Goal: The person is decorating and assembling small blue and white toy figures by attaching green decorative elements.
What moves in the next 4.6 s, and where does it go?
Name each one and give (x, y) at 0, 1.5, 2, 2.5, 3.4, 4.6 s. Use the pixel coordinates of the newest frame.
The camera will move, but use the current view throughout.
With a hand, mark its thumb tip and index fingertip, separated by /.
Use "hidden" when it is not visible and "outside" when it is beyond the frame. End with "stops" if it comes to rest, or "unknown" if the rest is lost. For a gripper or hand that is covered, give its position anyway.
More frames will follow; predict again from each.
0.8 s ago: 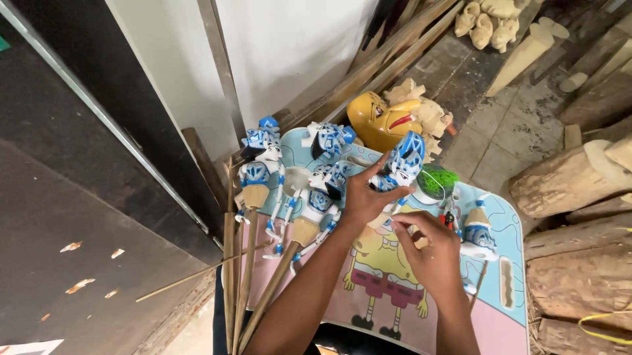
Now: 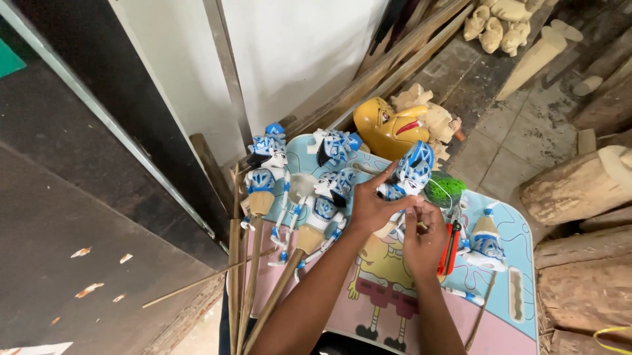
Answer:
blue and white wooden puppet: (403, 189) (395, 215) (387, 220) (396, 219) (407, 211) (396, 208)
tapered wooden rod: (234, 266) (245, 269) (233, 259) (256, 222) (421, 233) (425, 243)
left hand: (416, 198)/(394, 161) (253, 233)/(244, 218) (236, 249)/(229, 239) (251, 217)/(244, 210) (410, 211)/(407, 181) (410, 199)/(391, 167)
right hand: (411, 208)/(414, 203) (395, 217)/(416, 195) (377, 216)/(383, 200) (400, 218)/(403, 202) (421, 233)/(412, 222) (431, 236)/(420, 228)

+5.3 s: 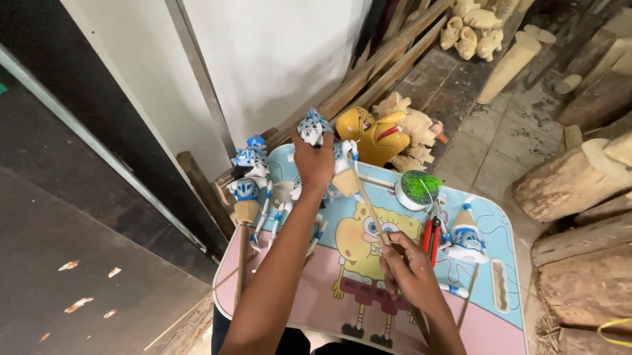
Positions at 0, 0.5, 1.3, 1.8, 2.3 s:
blue and white wooden puppet: (331, 153) (322, 144) (363, 164) stops
left hand: (327, 133)/(291, 129) (315, 124)/(292, 119) (370, 145)/(338, 128) stops
right hand: (384, 248)/(378, 251) (385, 252)/(384, 260) (382, 220)/(376, 211) (385, 217)/(377, 229) (383, 219)/(379, 232)

